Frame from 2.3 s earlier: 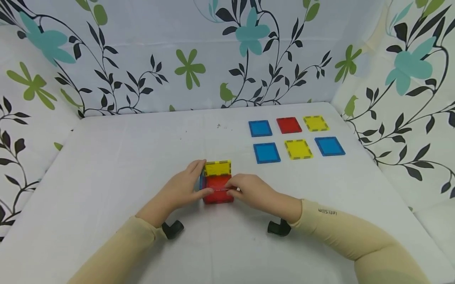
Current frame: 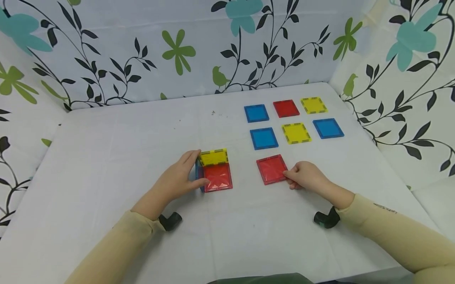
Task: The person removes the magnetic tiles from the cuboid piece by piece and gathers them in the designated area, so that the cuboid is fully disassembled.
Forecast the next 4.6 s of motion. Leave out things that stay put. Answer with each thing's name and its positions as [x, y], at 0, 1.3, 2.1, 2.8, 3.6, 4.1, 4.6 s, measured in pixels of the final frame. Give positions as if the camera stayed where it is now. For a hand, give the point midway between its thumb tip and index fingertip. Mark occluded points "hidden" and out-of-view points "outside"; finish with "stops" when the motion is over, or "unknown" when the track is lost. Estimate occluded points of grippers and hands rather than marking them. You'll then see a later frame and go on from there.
yellow square magnetic tile: [214, 157] [215, 158] [241, 137] [312, 158] [309, 163] stops
right hand: [283, 177] [218, 152] [252, 137] [322, 162] [320, 174] [263, 159] [223, 175]

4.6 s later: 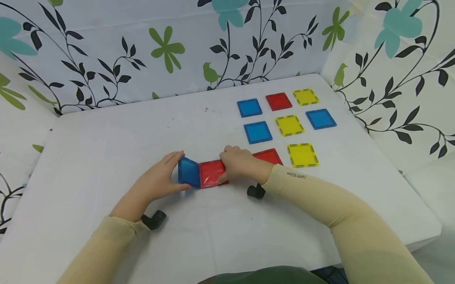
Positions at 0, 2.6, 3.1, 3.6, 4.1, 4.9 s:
red square magnetic tile: [214, 174] [339, 149] stops
blue square magnetic tile: [189, 173] [186, 178] [185, 176] [196, 169] [261, 185] [282, 193]
left hand: [184, 170] [178, 178] [177, 172] [181, 166] [245, 188] [268, 198]
right hand: [217, 172] [345, 144] [345, 144] unknown

